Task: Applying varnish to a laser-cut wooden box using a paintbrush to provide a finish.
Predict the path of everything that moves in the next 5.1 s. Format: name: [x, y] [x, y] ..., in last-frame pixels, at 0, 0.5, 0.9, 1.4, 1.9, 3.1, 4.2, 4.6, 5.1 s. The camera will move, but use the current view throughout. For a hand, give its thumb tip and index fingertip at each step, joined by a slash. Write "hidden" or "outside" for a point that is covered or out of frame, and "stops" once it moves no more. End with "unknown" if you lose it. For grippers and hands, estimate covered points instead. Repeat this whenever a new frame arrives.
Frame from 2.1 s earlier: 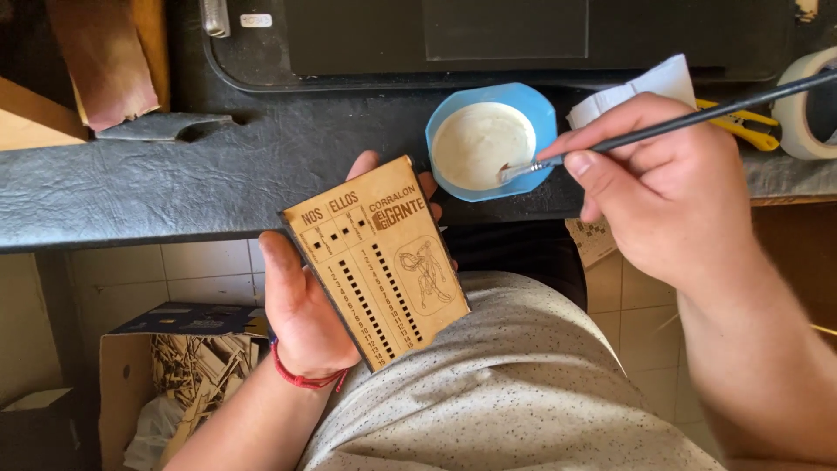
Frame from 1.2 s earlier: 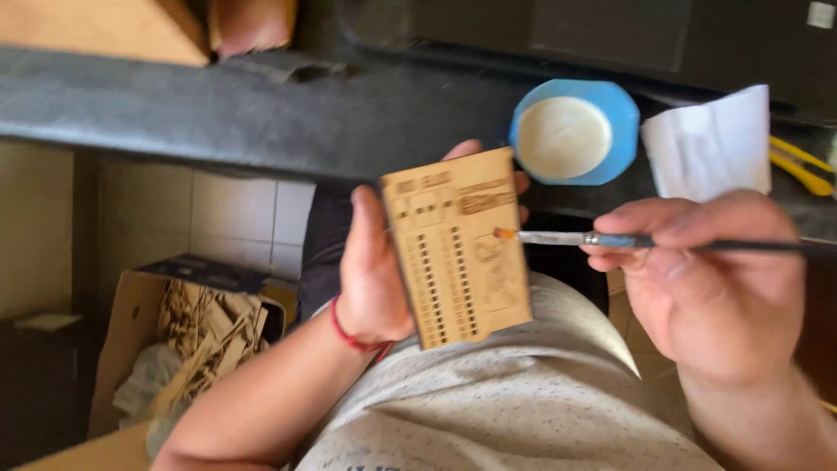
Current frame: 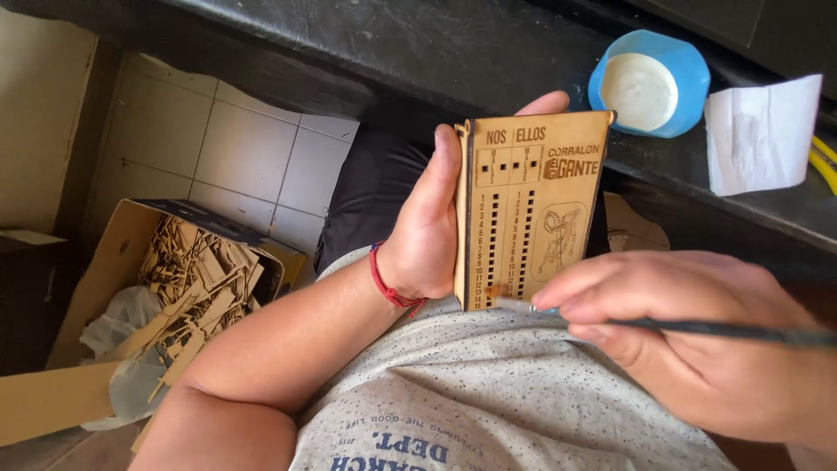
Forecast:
laser-cut wooden box: [532, 209] [523, 201] [531, 200] [537, 204] [546, 205] [544, 193] [546, 185] stops
black-handled paintbrush: [674, 326] [611, 391] [606, 364] [712, 301] [738, 264] [680, 389] [678, 376] [699, 352] [704, 381]
left hand: [442, 128]/[558, 98] [436, 113]/[559, 85] [455, 112]/[577, 93] [459, 106]/[586, 98] [471, 105]/[602, 99] [460, 100]/[593, 85] [455, 99]/[588, 71] stops
right hand: [579, 329]/[568, 314] [577, 372]/[544, 340] [566, 345]/[548, 326] [638, 285]/[613, 259] [688, 240]/[690, 226] [602, 379]/[608, 327] [635, 395]/[629, 369] [675, 377]/[688, 370] [645, 376]/[686, 350]

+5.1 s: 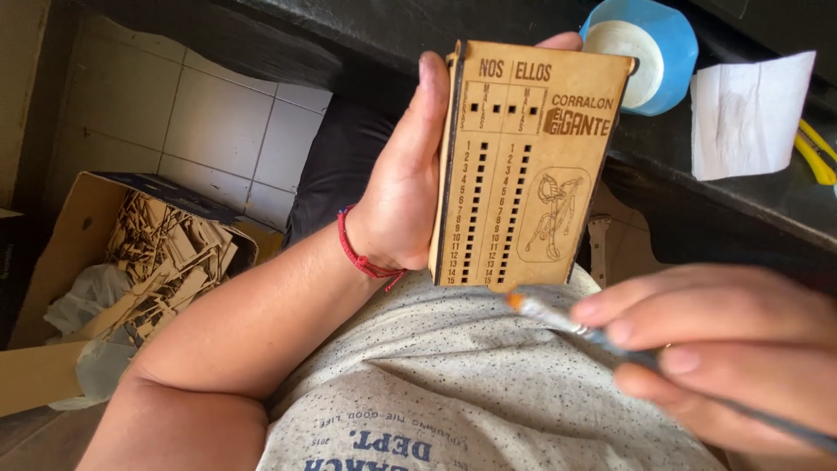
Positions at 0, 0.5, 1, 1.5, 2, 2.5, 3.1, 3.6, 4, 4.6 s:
laser-cut wooden box: [528, 165] [518, 167] [516, 200] [521, 196] [528, 196] [527, 192] [531, 194] [525, 192] [531, 200] [541, 207]
black-handled paintbrush: [680, 375] [663, 394] [708, 353] [675, 330] [659, 279] [575, 378] [612, 369] [635, 351] [662, 353] [656, 357]
left hand: [426, 60]/[574, 40] [416, 64]/[559, 40] [443, 76]/[592, 86] [439, 77]/[592, 86] [449, 85]/[593, 92] [445, 87]/[593, 90] [455, 86]/[599, 92] [462, 103]/[582, 78] [464, 116]/[588, 87] [450, 101]/[598, 94]
right hand: [620, 368]/[663, 343] [615, 384]/[654, 364] [631, 339]/[651, 312] [627, 360]/[621, 347] [644, 315]/[618, 296] [543, 387]/[541, 361] [562, 365]/[549, 343] [557, 318]/[613, 314] [594, 324]/[630, 321] [565, 323]/[614, 301]

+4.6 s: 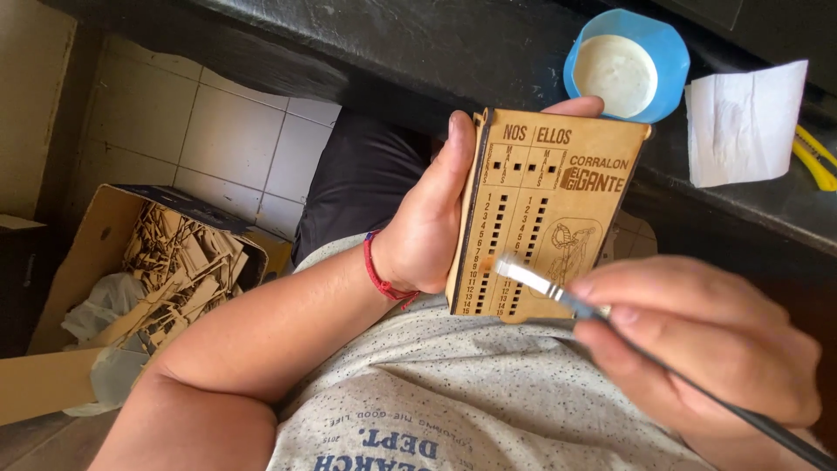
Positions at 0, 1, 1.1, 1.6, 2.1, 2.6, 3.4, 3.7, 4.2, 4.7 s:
laser-cut wooden box: [544, 213] [538, 250] [541, 247] [551, 225] [546, 223] [545, 225] [554, 229] [552, 230] [550, 210] [555, 213]
black-handled paintbrush: [657, 358] [720, 270] [698, 323] [723, 267] [729, 257] [714, 301] [735, 303] [758, 257] [706, 339] [641, 408]
left hand: [456, 114]/[598, 105] [477, 136]/[615, 153] [479, 141]/[614, 152] [488, 126]/[617, 121] [481, 121]/[614, 112] [476, 118]/[615, 111] [487, 114]/[621, 115] [484, 108]/[628, 117] [471, 92]/[623, 92] [478, 97]/[629, 99]
right hand: [568, 326]/[615, 304] [655, 244]/[680, 218] [641, 273]/[688, 250] [639, 268]/[645, 226] [645, 251]/[660, 211] [613, 274]/[633, 236] [615, 286]/[663, 259] [685, 277]/[681, 218] [630, 328]/[632, 284] [561, 369]/[593, 332]

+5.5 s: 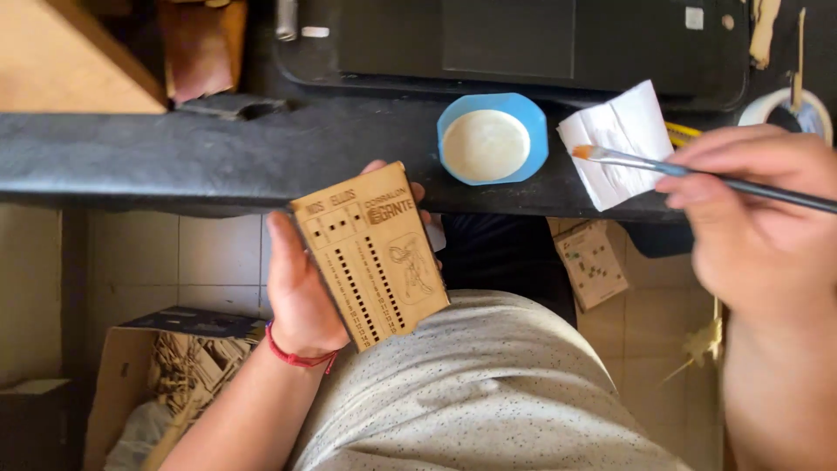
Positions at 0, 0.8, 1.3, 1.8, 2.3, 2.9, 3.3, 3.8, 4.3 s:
laser-cut wooden box: [370, 253] [389, 202] [390, 202] [392, 208] [391, 204] [391, 204] [396, 199] stops
black-handled paintbrush: [713, 181] [589, 179] [600, 156] [632, 125] [629, 133] [619, 114] [608, 149] [596, 164] [597, 164]
left hand: [274, 215]/[384, 165] [304, 151]/[409, 132] [304, 150]/[414, 134] [305, 154]/[415, 134] [307, 151]/[413, 134] [306, 149]/[412, 140] [309, 145]/[423, 148] [313, 139]/[434, 154] [315, 136]/[433, 152]
right hand: [683, 169]/[699, 160] [505, 155]/[515, 151] [512, 147]/[523, 144] [559, 125]/[571, 127] [559, 137]/[568, 134] [563, 128]/[569, 123] [541, 161]/[554, 152] [529, 168]/[547, 151] [524, 167]/[542, 153]

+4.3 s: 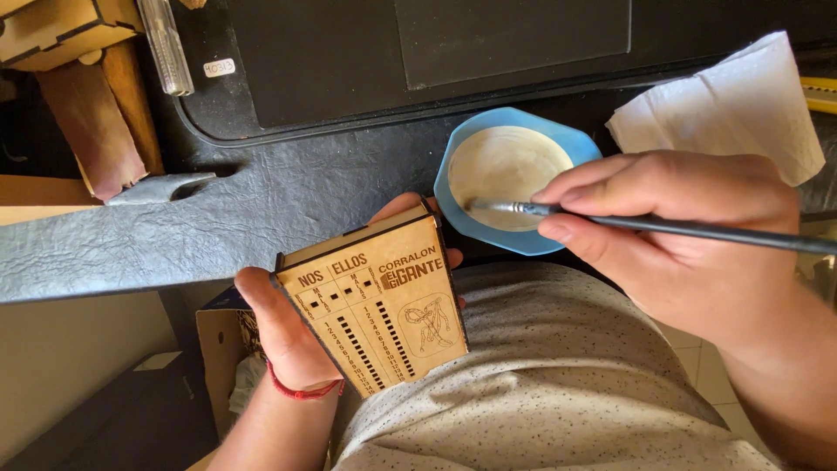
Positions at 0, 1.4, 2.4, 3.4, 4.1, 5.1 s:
laser-cut wooden box: [374, 298] [370, 299] [470, 330] [448, 373] [455, 380] [453, 423]
black-handled paintbrush: [654, 225] [707, 148] [574, 124] [744, 402] outside outside
left hand: [243, 276]/[420, 199] [240, 277]/[416, 198] [345, 271]/[518, 210] [311, 329]/[493, 245] [313, 350]/[482, 250] [318, 398]/[497, 291]
right hand: [542, 224]/[567, 205] [569, 181]/[570, 163] [594, 178]/[593, 157] [753, 409]/[763, 389] [540, 436]/[565, 436] [560, 452]/[556, 439]

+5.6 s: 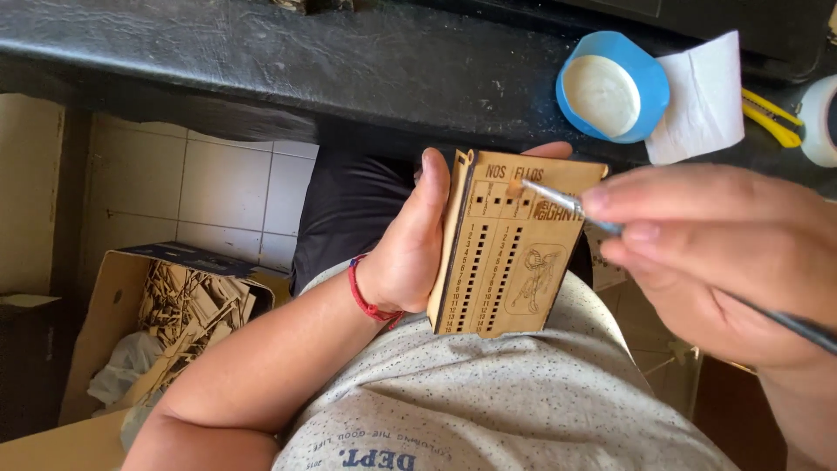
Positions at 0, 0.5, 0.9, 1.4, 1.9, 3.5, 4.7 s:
laser-cut wooden box: [511, 242] [510, 248] [507, 232] [508, 229] [507, 210] [507, 214] [506, 200]
black-handled paintbrush: [680, 266] [621, 353] [637, 327] [579, 385] [605, 307] [601, 379] [585, 367]
left hand: [430, 155]/[567, 149] [439, 161]/[557, 152] [436, 146]/[555, 140] [437, 139]/[556, 135] [435, 127]/[551, 120] [420, 120]/[554, 108] [424, 113]/[548, 95]
right hand: [625, 287]/[619, 236] [578, 324]/[563, 288] [557, 328]/[561, 310] [535, 361]/[527, 344] [539, 318]/[542, 295] [572, 354]/[554, 322] [540, 387]/[527, 356]

